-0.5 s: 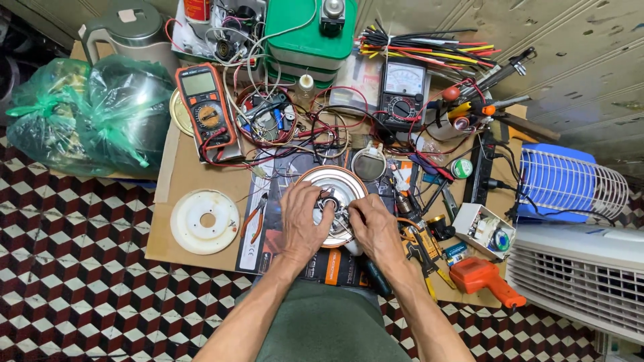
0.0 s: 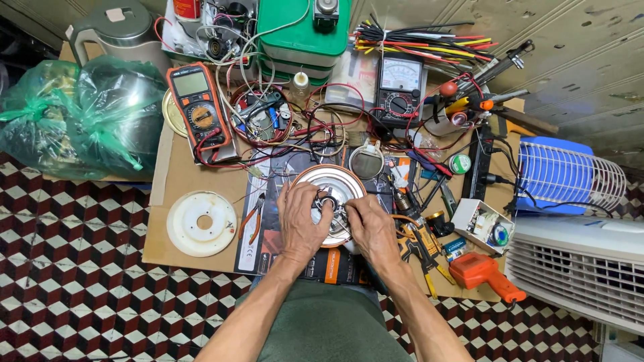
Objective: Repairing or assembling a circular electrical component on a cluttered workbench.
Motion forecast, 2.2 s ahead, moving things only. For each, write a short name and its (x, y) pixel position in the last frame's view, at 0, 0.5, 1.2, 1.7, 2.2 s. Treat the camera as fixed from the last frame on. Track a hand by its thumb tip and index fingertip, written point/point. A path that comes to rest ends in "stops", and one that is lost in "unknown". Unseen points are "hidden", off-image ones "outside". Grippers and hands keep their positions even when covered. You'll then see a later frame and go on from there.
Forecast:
left hand: (329, 203)/(320, 195) (328, 205)/(321, 195) (328, 208)/(318, 182) stops

